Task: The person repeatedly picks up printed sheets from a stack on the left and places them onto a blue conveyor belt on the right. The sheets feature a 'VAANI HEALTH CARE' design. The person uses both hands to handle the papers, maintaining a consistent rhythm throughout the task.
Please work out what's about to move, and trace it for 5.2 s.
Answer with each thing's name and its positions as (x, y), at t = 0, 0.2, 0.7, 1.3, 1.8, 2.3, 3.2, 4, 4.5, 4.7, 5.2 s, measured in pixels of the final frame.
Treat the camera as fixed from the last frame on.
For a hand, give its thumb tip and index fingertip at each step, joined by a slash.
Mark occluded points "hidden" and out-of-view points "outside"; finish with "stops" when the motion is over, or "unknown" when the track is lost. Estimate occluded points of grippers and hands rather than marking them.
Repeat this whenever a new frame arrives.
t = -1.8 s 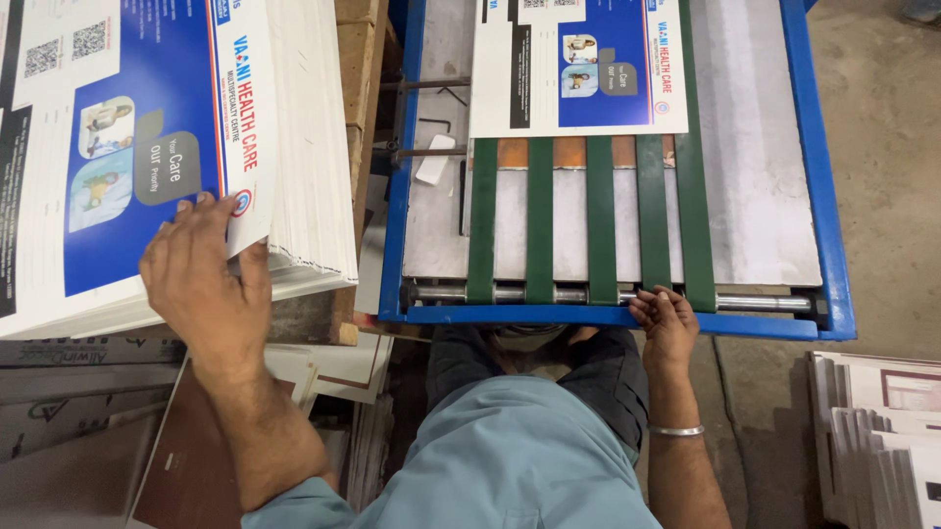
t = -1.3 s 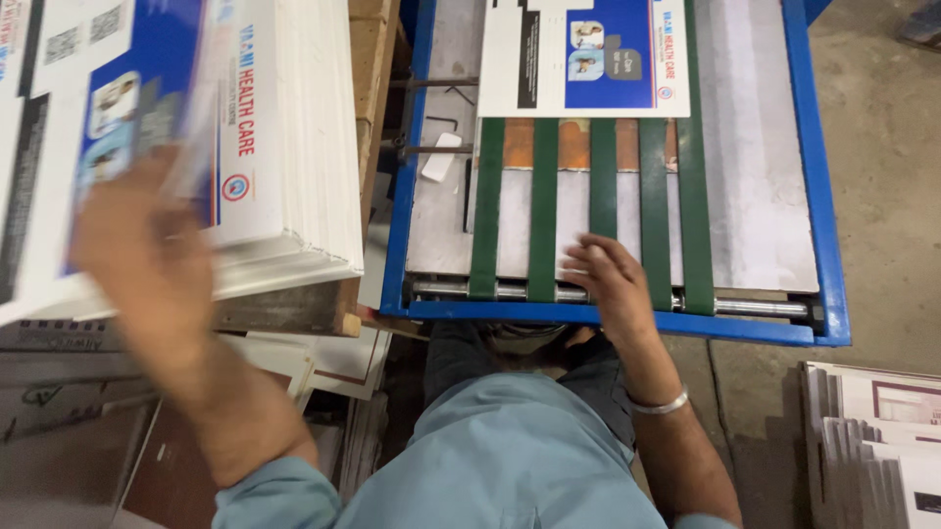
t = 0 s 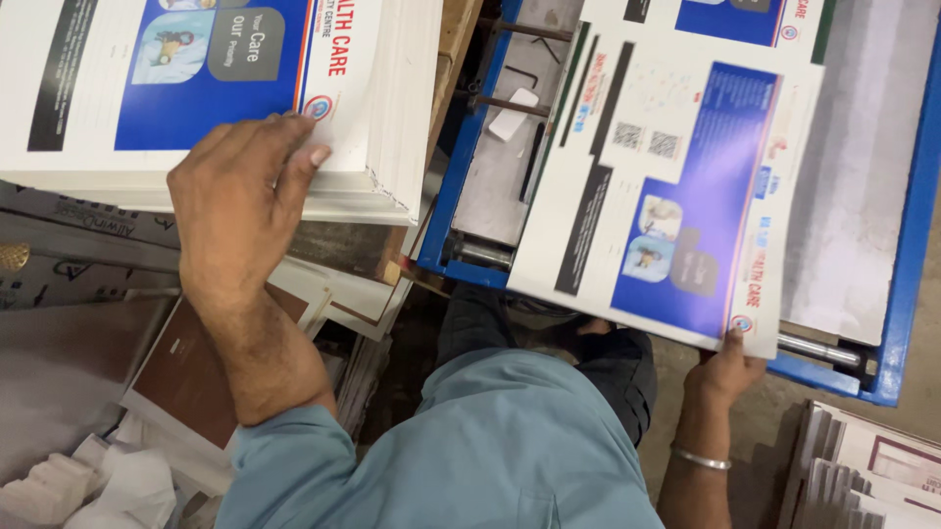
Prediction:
printed Vaani Health Care sheet: (669, 184) (670, 180) (667, 143) (711, 6) stops
printed Vaani Health Care sheet: (176, 73) (176, 74) (173, 74) (163, 69) (162, 74) (147, 79) (330, 99) (666, 140) (676, 148) (671, 146) (652, 187)
printed Vaani Health Care sheet: hidden hidden hidden hidden hidden hidden (39, 79) (39, 79) (166, 71) (158, 77) (124, 75)
left hand: (323, 147)/(301, 128) (287, 142)/(288, 126) (349, 136)/(316, 103) (347, 128)/(310, 95) (349, 132)/(314, 102) (344, 139)/(309, 102) (528, 244)/(524, 174) (334, 179)/(301, 121) (316, 135)/(303, 112) (314, 128)/(292, 121) (223, 81)/(231, 65)
right hand: (737, 325)/(745, 312) (724, 324)/(736, 310) (736, 281)/(736, 272) (728, 271)/(714, 269) (724, 311)/(714, 306) (720, 318)/(711, 316) (583, 250)/(560, 206) (766, 272)/(771, 258) (763, 294)/(767, 277) (757, 296)/(761, 279) (734, 334)/(742, 321)

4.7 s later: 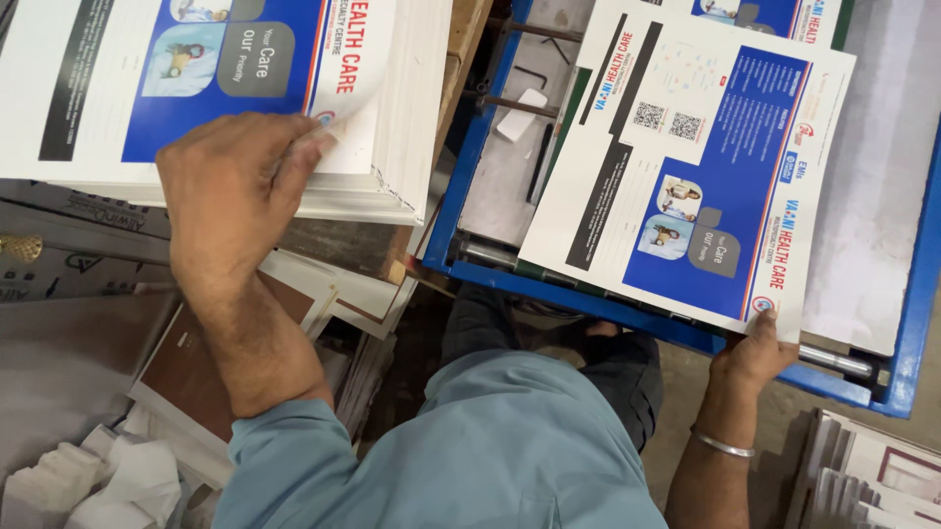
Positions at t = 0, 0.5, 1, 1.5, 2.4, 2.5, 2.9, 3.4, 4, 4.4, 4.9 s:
printed Vaani Health Care sheet: (691, 159) (673, 198) (701, 198) (700, 176) (720, 115) stops
printed Vaani Health Care sheet: (184, 81) (151, 78) (202, 69) (197, 68) (199, 66) (194, 69) (190, 71) (190, 73) (189, 72) (165, 64) (442, 133)
left hand: (333, 133)/(312, 126) (246, 86)/(255, 70) (353, 129)/(334, 80) (360, 125)/(334, 73) (355, 135)/(328, 88) (355, 136)/(327, 87) (352, 136)/(325, 86) (353, 135)/(325, 88) (348, 132)/(320, 83) (294, 94)/(288, 52) (564, 343)/(566, 248)
right hand: (771, 308)/(775, 291) (746, 345)/(754, 332) (752, 344)/(760, 332) (754, 308)/(755, 298) (747, 340)/(739, 334) (747, 339)/(738, 333) (746, 342)/(739, 335) (744, 341)/(735, 336) (742, 341)/(734, 336) (712, 300)/(699, 289) (622, 237)/(626, 200)

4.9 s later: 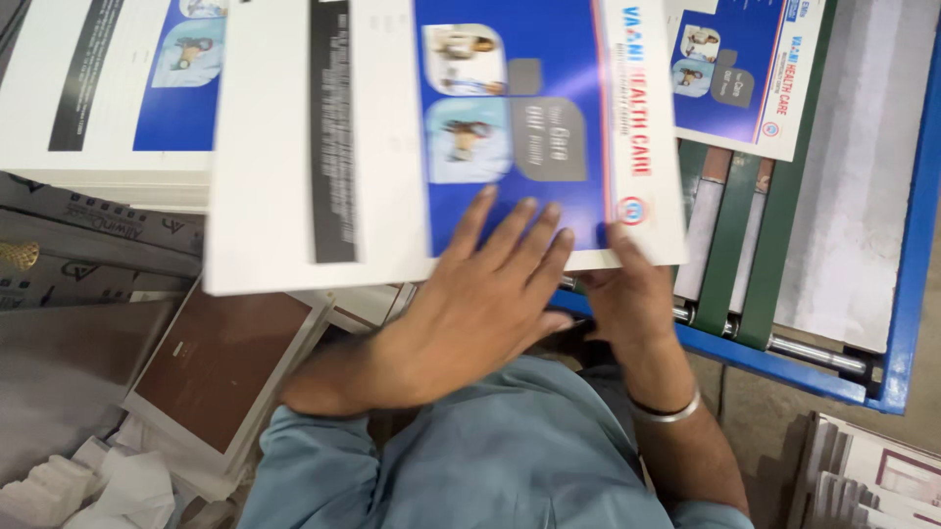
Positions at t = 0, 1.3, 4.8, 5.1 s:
printed Vaani Health Care sheet: (441, 125) (663, 193) outside outside
printed Vaani Health Care sheet: (118, 81) (213, 70) (175, 39) (225, 3)
left hand: (562, 327)/(561, 234) (350, 170)/(332, 128) (232, 176)/(202, 127) (279, 157)/(254, 108)
right hand: (615, 228)/(617, 193) (718, 338)/(726, 324) unknown

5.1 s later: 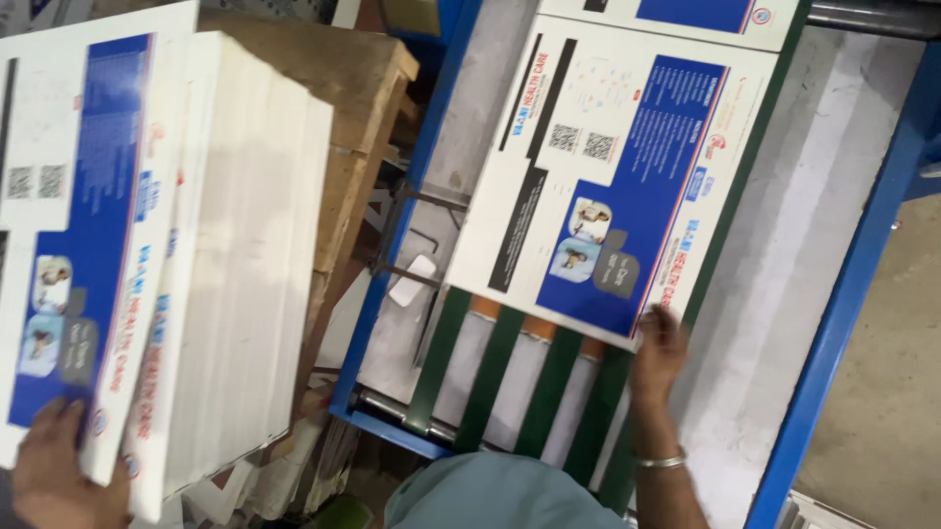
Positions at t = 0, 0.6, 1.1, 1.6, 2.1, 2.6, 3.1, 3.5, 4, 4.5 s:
printed Vaani Health Care sheet: (73, 235) (210, 407) hidden hidden outside hidden hidden hidden hidden hidden
printed Vaani Health Care sheet: (162, 316) (162, 316) (162, 316) (162, 316) (41, 271) (37, 291) (122, 420) (413, 384) (607, 399) (535, 491)
left hand: (117, 444)/(78, 412) outside/(475, 472) outside (150, 520)/(56, 494) (123, 496)/(89, 505) (121, 469)/(82, 472) outside outside (150, 481)/(104, 479) (155, 482)/(115, 486)
right hand: (653, 319)/(656, 309) (513, 400)/(510, 381) (687, 447)/(698, 432) (697, 438)/(708, 424) (729, 369)/(733, 350) (709, 402)/(701, 387) outside/(434, 525) (649, 440)/(673, 400) (778, 455)/(802, 447) (749, 470)/(771, 455)

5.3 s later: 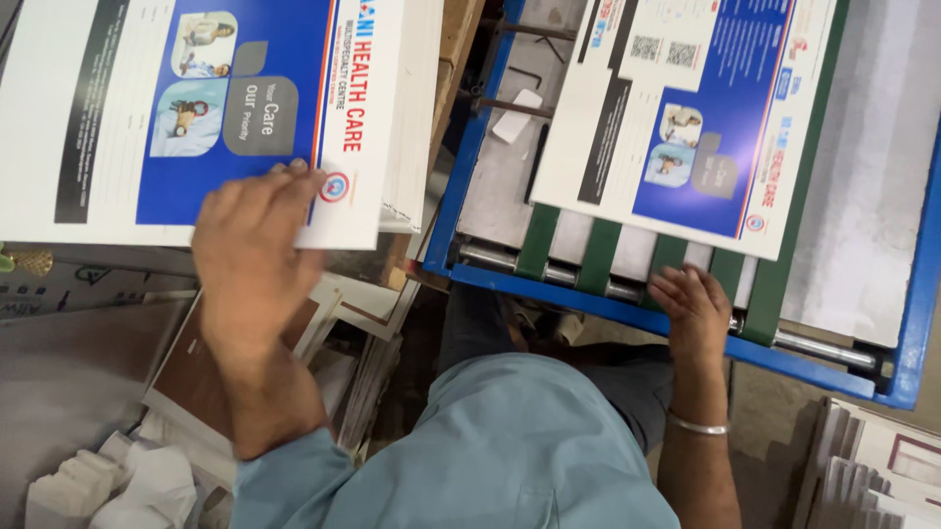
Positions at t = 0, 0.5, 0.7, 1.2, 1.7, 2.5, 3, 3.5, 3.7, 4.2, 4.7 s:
printed Vaani Health Care sheet: (184, 106) (354, 166) (437, 185) (669, 149) (663, 191) (672, 135) (692, 86) stops
printed Vaani Health Care sheet: hidden (41, 140) (41, 140) (151, 126) (192, 99) (177, 104) (178, 103) (169, 102) (342, 137) (590, 116) (670, 189)
printed Vaani Health Care sheet: hidden hidden hidden hidden hidden hidden hidden (341, 156) (341, 156) (341, 156) (180, 100)
left hand: (312, 231)/(313, 173) (543, 307)/(544, 234) (528, 418)/(537, 333) (339, 196)/(303, 146) (329, 200)/(314, 174) (317, 219)/(312, 190) (325, 221)/(310, 182) (287, 187)/(282, 139) (487, 267)/(486, 207) (395, 247)/(353, 184) (337, 207)/(319, 161)
right hand: (693, 272)/(684, 264) (571, 247)/(567, 205) (663, 229)/(669, 195) (768, 276)/(775, 265) (734, 339)/(745, 323) (761, 264)/(773, 254) (721, 263)/(710, 259) (635, 246)/(616, 224) (564, 279)/(544, 242) (711, 241)/(726, 224) (738, 334)/(752, 319)

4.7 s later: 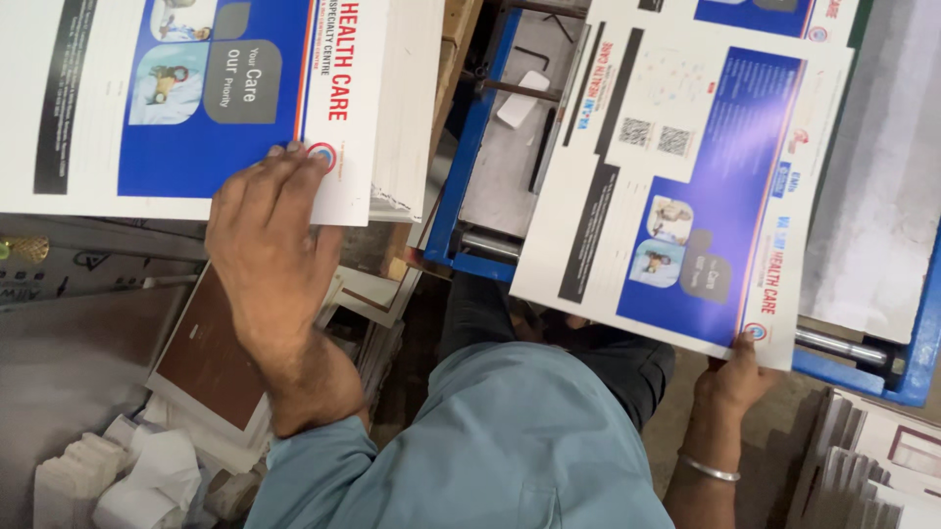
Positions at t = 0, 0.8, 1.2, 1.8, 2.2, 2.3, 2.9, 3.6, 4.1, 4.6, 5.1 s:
printed Vaani Health Care sheet: (681, 184) (690, 127) (703, 87) (703, 87) (703, 87) (703, 87) (703, 87) hidden hidden hidden hidden
printed Vaani Health Care sheet: (169, 96) (171, 107) (166, 105) (378, 142) (605, 118) (634, 116) (665, 188) (675, 148) (688, 99) stops
printed Vaani Health Care sheet: hidden hidden hidden (71, 111) (71, 111) (159, 115) (180, 108) (192, 113) (190, 118) (353, 160) (598, 112)
left hand: (335, 203)/(315, 156) (341, 229)/(321, 176) (296, 216)/(290, 157) (555, 316)/(546, 236) (385, 254)/(349, 200) (352, 230)/(317, 172) (325, 190)/(305, 158) (329, 196)/(316, 179) (317, 220)/(312, 177) (511, 304)/(513, 236) (374, 231)/(327, 161)
right hand: (746, 328)/(761, 313) (744, 272)/(742, 263) (705, 286)/(693, 280) (585, 264)/(574, 221) (744, 247)/(759, 225) (758, 253)/(772, 235) (745, 337)/(759, 319) (760, 284)/(767, 279) (742, 288)/(736, 282) (584, 292)/(571, 238) (726, 237)/(741, 217)

